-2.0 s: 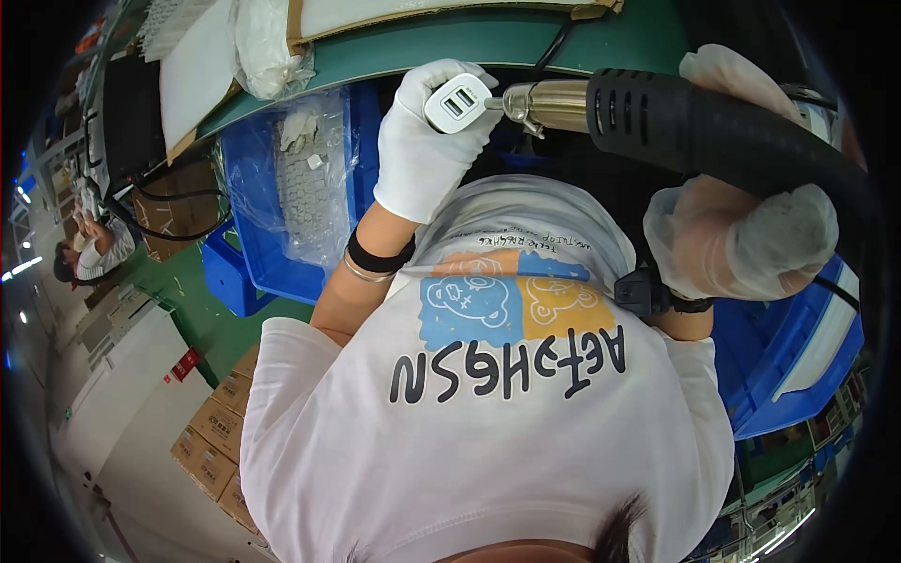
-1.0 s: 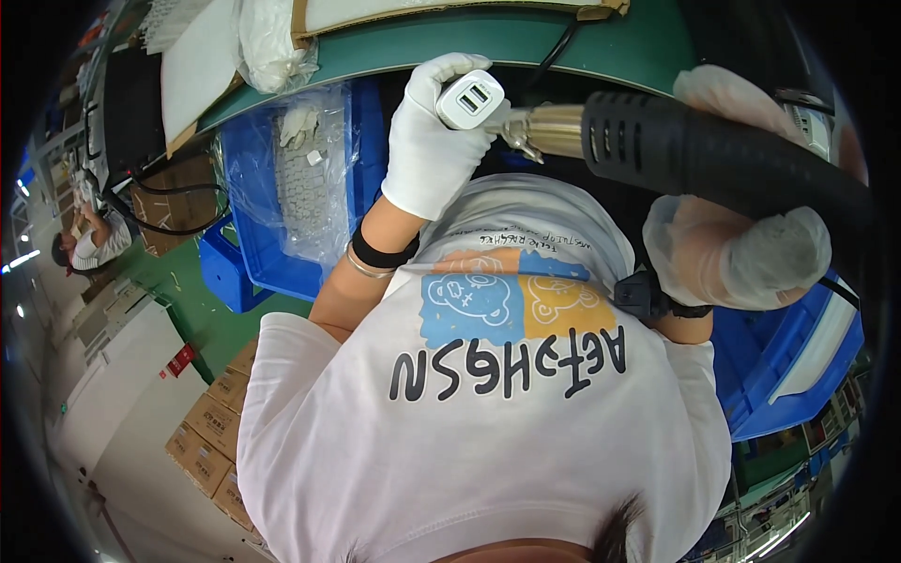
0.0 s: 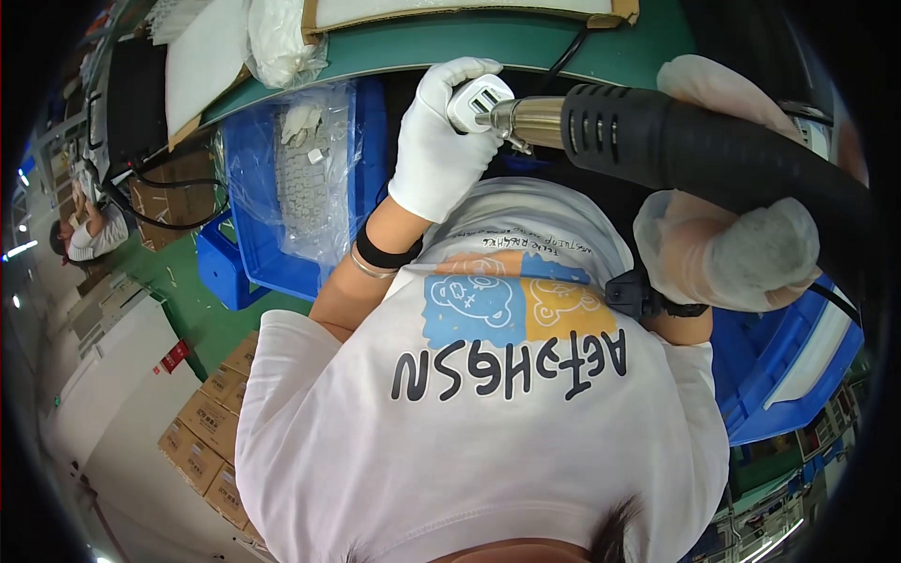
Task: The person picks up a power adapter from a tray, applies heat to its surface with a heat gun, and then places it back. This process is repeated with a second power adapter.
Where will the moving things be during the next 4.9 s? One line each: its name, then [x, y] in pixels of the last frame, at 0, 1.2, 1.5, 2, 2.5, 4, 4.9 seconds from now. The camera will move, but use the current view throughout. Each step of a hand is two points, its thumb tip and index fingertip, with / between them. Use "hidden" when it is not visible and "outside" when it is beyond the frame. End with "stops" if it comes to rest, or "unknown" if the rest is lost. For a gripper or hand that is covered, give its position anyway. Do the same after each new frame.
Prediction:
black heat gun with metal nozzle: [666, 139] [674, 134] [708, 121] [705, 137] [674, 136] [695, 135] [780, 118]
white dual-USB power adapter: [480, 104] [480, 103] [464, 94] [451, 87] [456, 87] [456, 84] [446, 84]
left hand: [500, 124]/[487, 71] [499, 125]/[486, 70] [494, 123]/[470, 65] [499, 111]/[450, 54] [499, 110]/[456, 52] [506, 107]/[459, 55] [429, 73]/[460, 48]
right hand: [779, 275]/[723, 89] [799, 246]/[742, 72] [835, 235]/[782, 87] [830, 254]/[774, 90] [794, 313]/[728, 104] [840, 259]/[752, 83] [855, 251]/[822, 117]

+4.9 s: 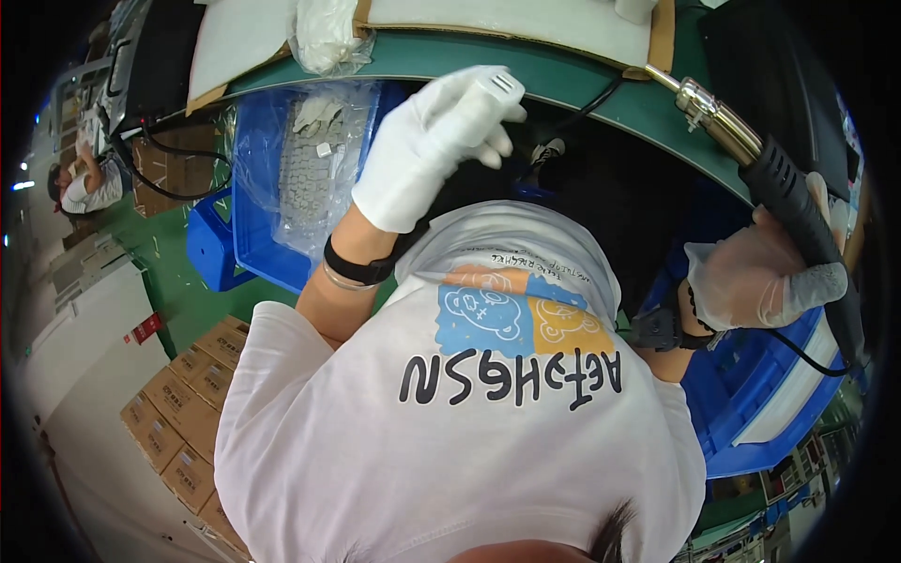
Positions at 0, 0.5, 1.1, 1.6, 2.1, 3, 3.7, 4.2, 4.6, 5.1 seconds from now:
black heat gun with metal nozzle: [777, 183] [770, 172] [780, 205] [767, 197] [753, 182] [789, 219] [808, 209] [800, 205] [777, 191] [737, 188]
white dual-USB power adapter: [486, 106] [401, 74] [199, 13] [209, 9] [210, 5] hidden hidden hidden hidden hidden
white dual-USB power adapter: hidden outside outside outside outside outside outside [503, 0] [504, 73] [511, 100]
left hand: [477, 93]/[503, 74] [440, 99]/[383, 47] [203, 9]/[192, 4] [211, 5]/[201, 2] [195, 2]/outside outside outside [521, 36]/outside [524, 118]/[502, 42] [526, 142]/[514, 70]
right hand: [829, 301]/[816, 185] [831, 279]/[822, 185] [821, 268]/[821, 201] [815, 259]/[819, 202] [812, 243]/[807, 181] [833, 305]/[838, 239] [830, 290]/[854, 258] [839, 295]/[861, 232] [825, 323]/[839, 180] [808, 322]/[768, 168]

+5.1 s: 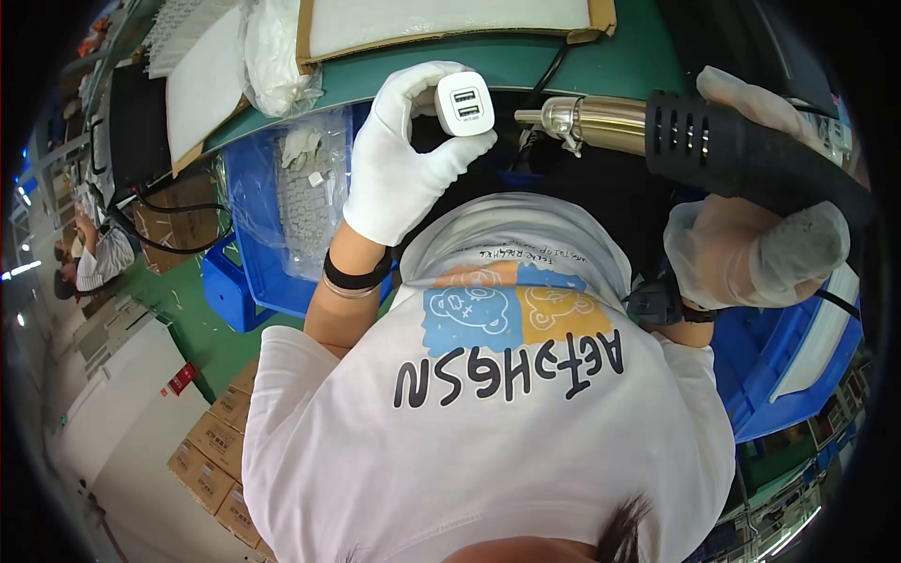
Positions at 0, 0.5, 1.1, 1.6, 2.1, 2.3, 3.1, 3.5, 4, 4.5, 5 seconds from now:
black heat gun with metal nozzle: [711, 145] [712, 150] [702, 149] [697, 145] [691, 137] [689, 137] [686, 148] [678, 139] [670, 147] [653, 132] [661, 143]
white dual-USB power adapter: [463, 104] [464, 109] [459, 110] [455, 116] [455, 117] [458, 117] [458, 120] [456, 122] [464, 116] [460, 113] [458, 110]
left hand: [488, 143]/[456, 73] [487, 140]/[454, 79] [485, 137]/[453, 80] [496, 142]/[467, 89] [496, 141]/[472, 87] [497, 138]/[476, 87] [497, 141]/[478, 94] [489, 142]/[474, 92] [487, 134]/[469, 78] stops
right hand: [814, 285]/[742, 114] [811, 267]/[736, 115] [818, 273]/[734, 112] [809, 266]/[732, 109] [809, 289]/[694, 96] [807, 286]/[693, 97] [806, 286]/[712, 121] [792, 276]/[702, 101] [778, 230]/[683, 76] [703, 275]/[639, 139] [714, 290]/[658, 126]

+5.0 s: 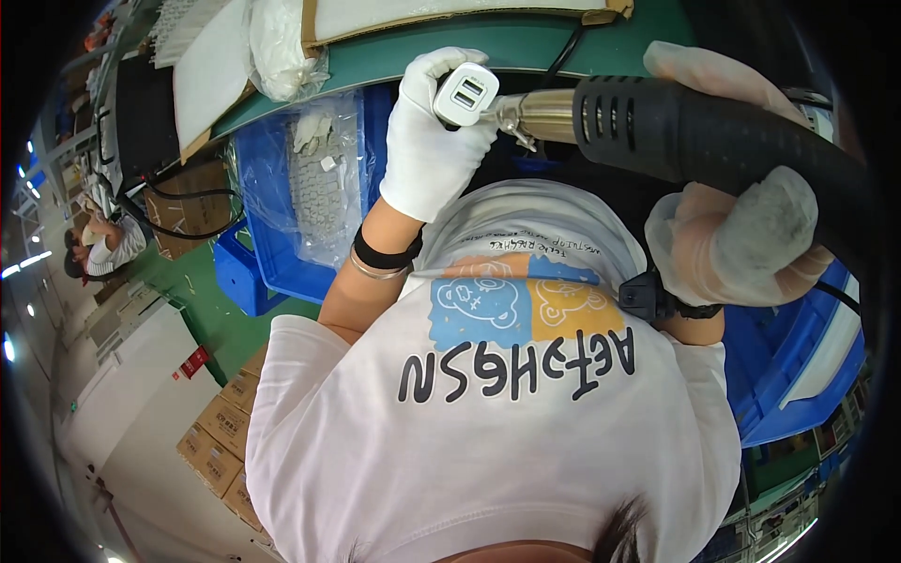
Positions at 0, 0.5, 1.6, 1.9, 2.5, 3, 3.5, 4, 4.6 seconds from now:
black heat gun with metal nozzle: [674, 129] [705, 134] [675, 122] [678, 131] [706, 102] [795, 131] [788, 128] [781, 122] [788, 145]
white dual-USB power adapter: [466, 94] [464, 89] [463, 87] [462, 85] [465, 82] [464, 83] [442, 80] [424, 76] [191, 67]
left hand: [492, 116]/[469, 62] [499, 112]/[467, 58] [494, 114]/[460, 55] [493, 112]/[458, 49] [490, 103]/[468, 50] [406, 64]/[494, 56] [471, 99]/[410, 39] [466, 104]/[361, 31] [206, 69]/[185, 53]
right hand: [727, 295]/[672, 111] [835, 275]/[734, 99] [789, 231]/[704, 63] [782, 231]/[700, 75] [803, 240]/[750, 64] unknown

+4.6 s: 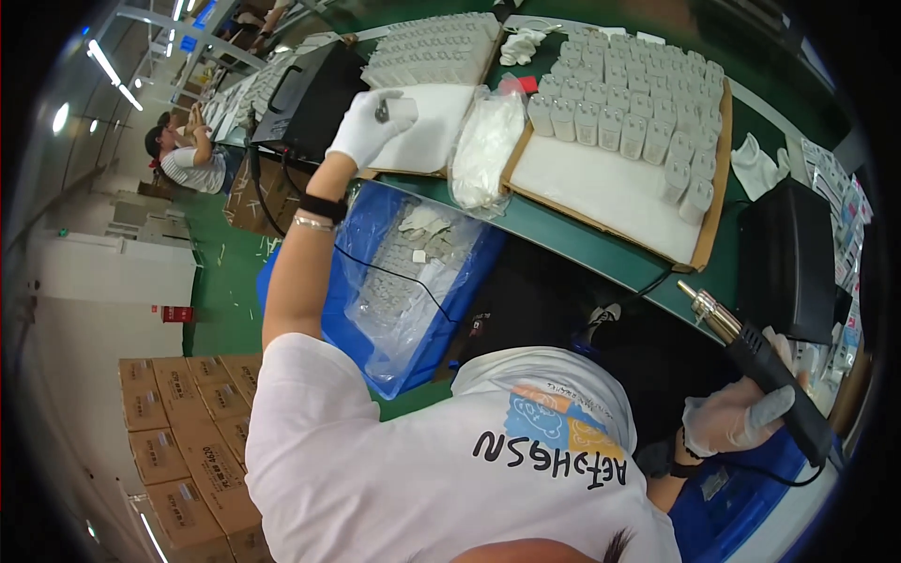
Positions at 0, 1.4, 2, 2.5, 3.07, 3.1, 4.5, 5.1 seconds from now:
black heat gun with metal nozzle: [763, 365] [765, 373] [765, 373] [710, 367] [704, 360] stops
white dual-USB power adapter: [541, 115] [530, 104] [541, 193] [586, 291] [582, 289] [582, 289] [575, 287] [575, 285]
left hand: [409, 123]/[402, 94] [542, 126]/[549, 97] [562, 239]/[557, 175] [588, 325]/[603, 271] [585, 323]/[596, 270] [585, 322]/[595, 270] [583, 315]/[596, 270] [585, 314]/[599, 269]
right hand: [786, 403]/[803, 362] [794, 418]/[812, 374] [798, 428]/[817, 368] [753, 441]/[753, 339] [748, 427]/[743, 338] [746, 429]/[741, 340] [736, 424]/[724, 355] [726, 423]/[719, 348]

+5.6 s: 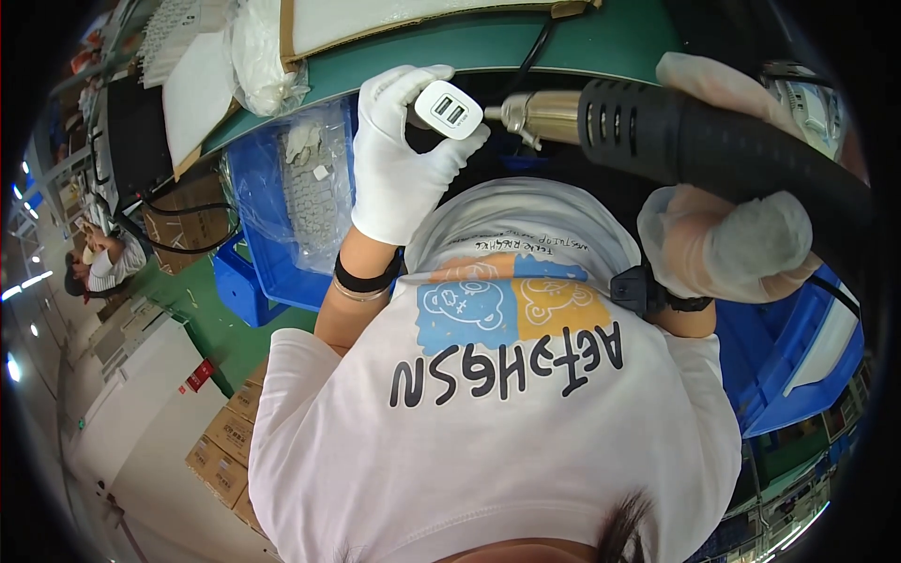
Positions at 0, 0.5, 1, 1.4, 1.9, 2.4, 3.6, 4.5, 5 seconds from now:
left hand: [478, 135]/[446, 75] [478, 134]/[447, 81] [485, 134]/[451, 86] [484, 135]/[452, 90] [484, 135]/[461, 93] [482, 136]/[463, 91] [485, 127]/[453, 91] [478, 133]/[449, 85] [492, 126]/[447, 85]
right hand: [771, 264]/[694, 84] [770, 254]/[713, 79] [780, 241]/[716, 76] [772, 227]/[730, 65] [756, 245]/[770, 82] unknown

